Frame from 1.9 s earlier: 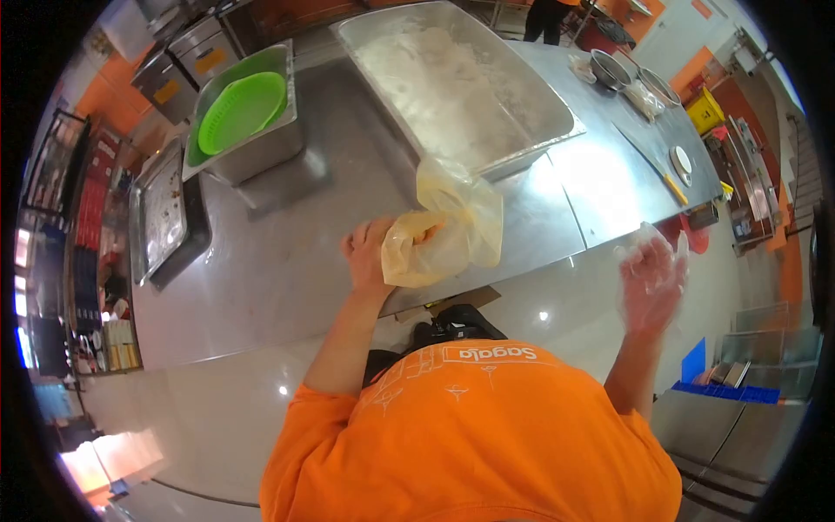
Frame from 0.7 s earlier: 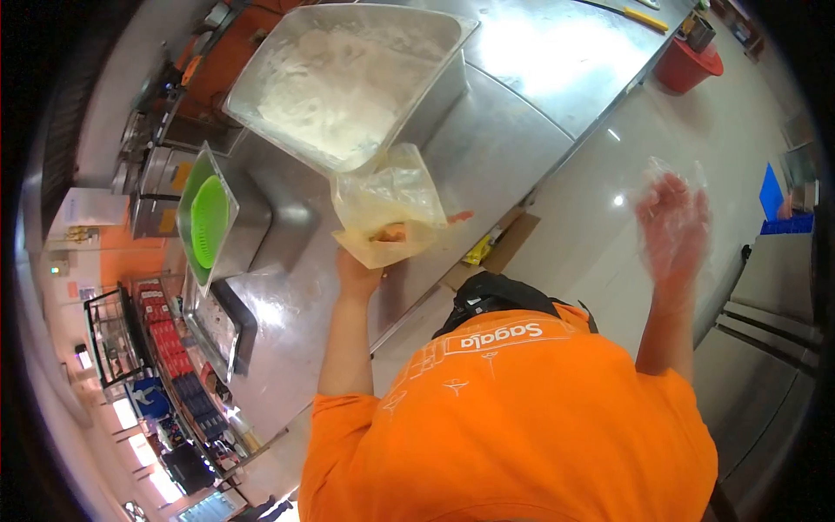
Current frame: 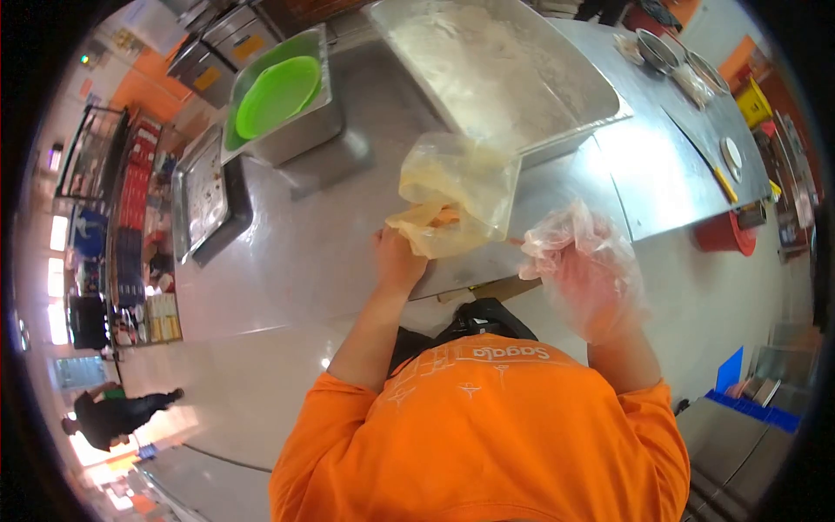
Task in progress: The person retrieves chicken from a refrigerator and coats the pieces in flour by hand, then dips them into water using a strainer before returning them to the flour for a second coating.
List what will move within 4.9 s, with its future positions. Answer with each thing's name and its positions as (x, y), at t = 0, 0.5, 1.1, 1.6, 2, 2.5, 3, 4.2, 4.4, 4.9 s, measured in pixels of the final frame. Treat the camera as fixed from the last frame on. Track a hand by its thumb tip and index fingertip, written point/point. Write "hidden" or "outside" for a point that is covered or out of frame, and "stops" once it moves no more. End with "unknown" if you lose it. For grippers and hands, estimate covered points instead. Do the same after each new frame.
yellowish plastic bag of chicken: (453, 200) (428, 199) (420, 196) (435, 206) (395, 206) (318, 166) (298, 285) (223, 519) outside outside
raw chicken piece: hidden hidden hidden hidden (412, 187) (378, 28) (423, 32) hidden hidden hidden
left hand: (427, 235)/(423, 217) (433, 228)/(418, 204) (391, 234)/(382, 221) (404, 249)/(399, 238) (405, 240)/(394, 230) (342, 189)/(332, 177) (313, 304)/(301, 293) outside outside outside
right hand: (595, 220)/(567, 224) (611, 208)/(586, 221) (555, 215)/(531, 219) (453, 239)/(446, 228) (418, 224)/(416, 204) (394, 18)/(424, 4) outside (218, 499)/(211, 504) outside outside

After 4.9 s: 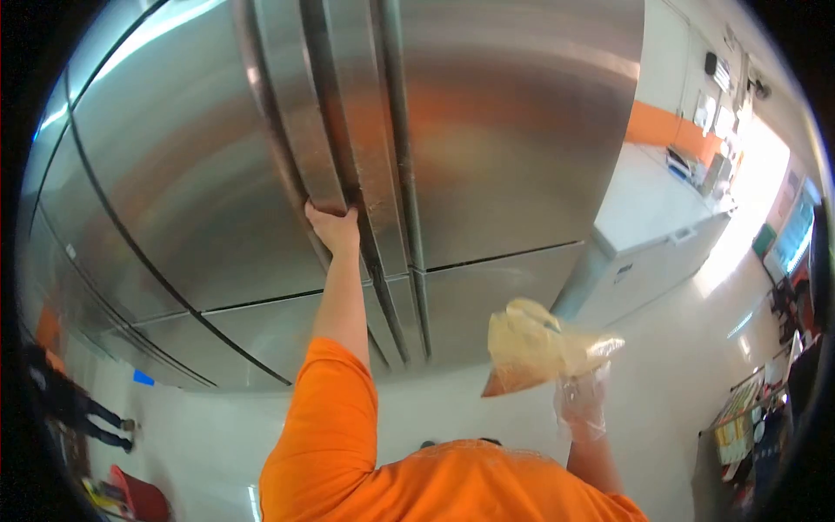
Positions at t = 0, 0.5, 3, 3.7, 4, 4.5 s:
yellowish plastic bag of chicken: (541, 350) (385, 328) hidden hidden hidden hidden
stainless steel refrigerator door: (196, 170) (122, 308) hidden hidden hidden hidden
left hand: (353, 205)/(314, 200) (184, 463)/(183, 441) (735, 442)/(737, 442) (691, 516)/(692, 510) unknown
right hand: (562, 368)/(565, 352) (404, 327)/(399, 327) unknown

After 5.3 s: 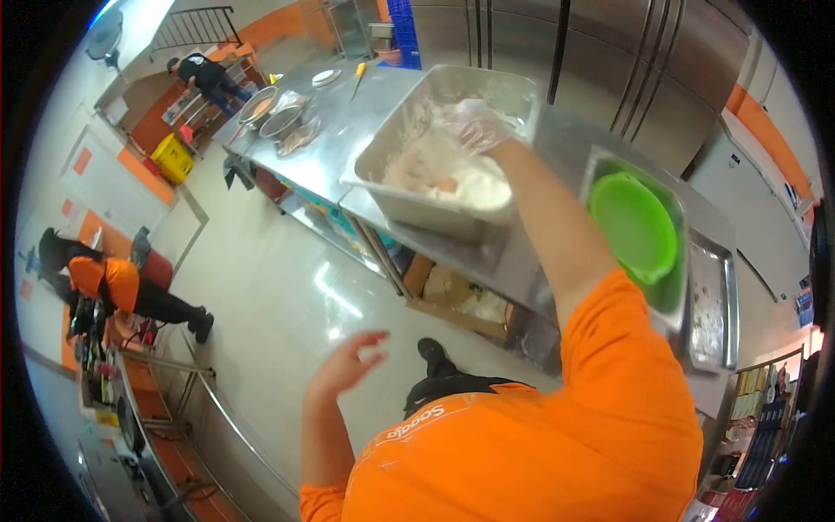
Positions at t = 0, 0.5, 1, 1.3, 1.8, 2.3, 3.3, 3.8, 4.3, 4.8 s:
raw chicken piece: (447, 185) (421, 177) (415, 163) (409, 202) (414, 176) (395, 189) (425, 178) (412, 185) (400, 193) (399, 191)
left hand: (376, 353)/(373, 336) (290, 286)/(291, 280) (309, 185)/(316, 175) (313, 178)/(322, 168) (359, 172)/(353, 153) (353, 162)/(351, 146) (361, 148)/(363, 130) (359, 150)/(364, 136) stops
right hand: (449, 131)/(449, 133) (422, 174)/(430, 178) (398, 154)/(409, 153) (393, 188)/(403, 175) (404, 174)/(412, 175) (391, 195)/(397, 194) (409, 175)/(419, 173) (391, 180)/(395, 172) (388, 190)/(395, 191) (388, 184)/(393, 187)

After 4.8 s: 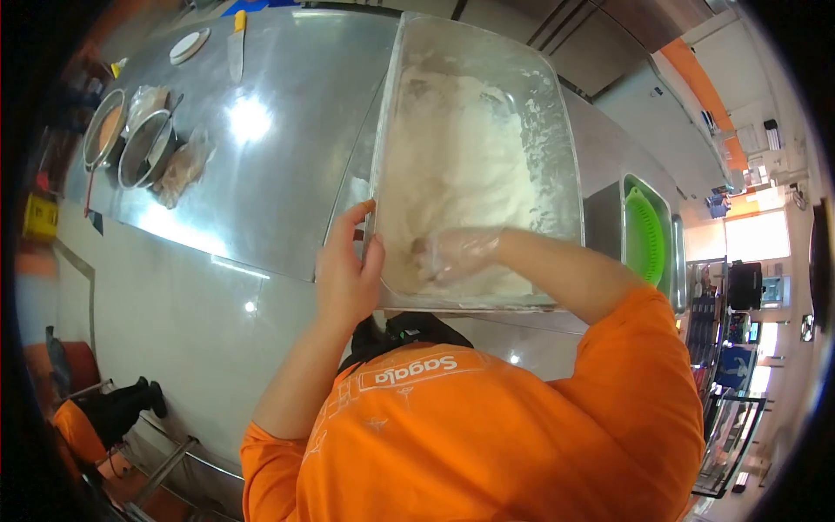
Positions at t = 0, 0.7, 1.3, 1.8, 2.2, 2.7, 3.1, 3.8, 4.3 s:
raw chicken piece: (424, 257) (420, 261) (416, 264) (410, 229) (405, 205) (451, 204) (482, 267) (440, 242) (411, 224)
left hand: (377, 237)/(368, 206) (375, 241)/(365, 215) (375, 246)/(365, 222) (375, 243)/(369, 221) (379, 239)/(376, 219) (381, 240)/(380, 220) (380, 240)/(381, 224) stops
right hand: (420, 262)/(416, 256) (460, 282)/(456, 254) (420, 282)/(405, 246) (416, 281)/(408, 263) (406, 217)/(407, 213) (450, 226)/(438, 216) (469, 246)/(462, 239) (416, 285)/(401, 264) (407, 247)/(407, 230)

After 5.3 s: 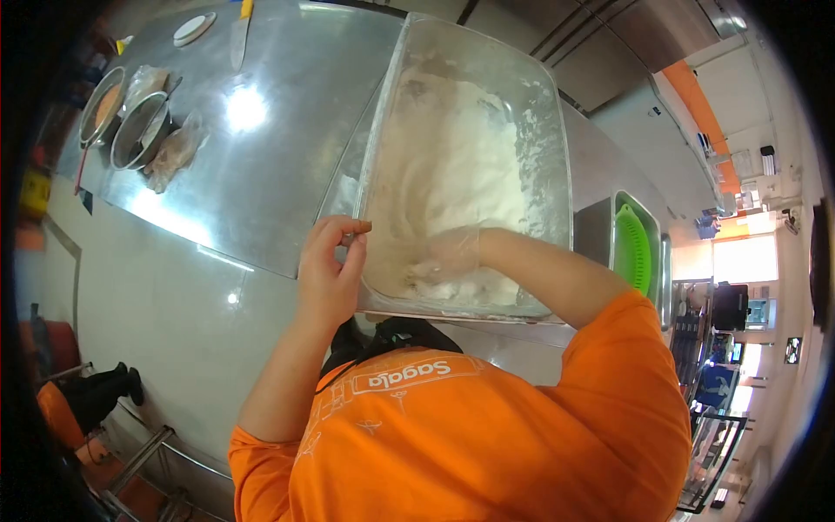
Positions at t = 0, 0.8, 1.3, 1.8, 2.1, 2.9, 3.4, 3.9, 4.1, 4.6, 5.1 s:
raw chicken piece: (424, 264) (455, 276) (472, 282) (436, 191) (391, 260) (390, 251) (403, 214) (415, 178) (384, 239) (406, 257) (397, 254)
right hand: (421, 273)/(418, 270) (459, 289)/(456, 255) (472, 269)/(469, 245) (435, 204)/(430, 188) (388, 274)/(387, 238) (389, 267)/(380, 243) (428, 297)/(427, 287) (408, 208)/(403, 197) (385, 253)/(371, 244) (401, 267)/(390, 247) (435, 287)/(418, 256)

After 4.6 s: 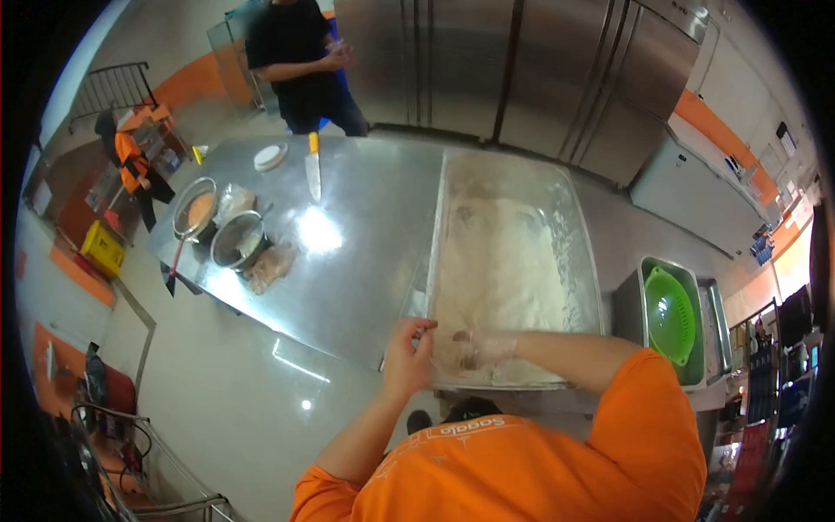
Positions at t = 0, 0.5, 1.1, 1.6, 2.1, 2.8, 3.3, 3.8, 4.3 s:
raw chicken piece: (466, 348) (459, 347) (451, 344) (486, 311) (479, 324) (482, 314) (481, 312) (481, 311) (485, 330)
right hand: (462, 356)/(453, 343) (490, 369)/(476, 347) (444, 355)/(446, 337) (485, 327)/(485, 310) (468, 340)/(467, 335) (480, 340)/(476, 332) (498, 371)/(487, 348) (488, 313)/(477, 292) (492, 320)/(488, 306)

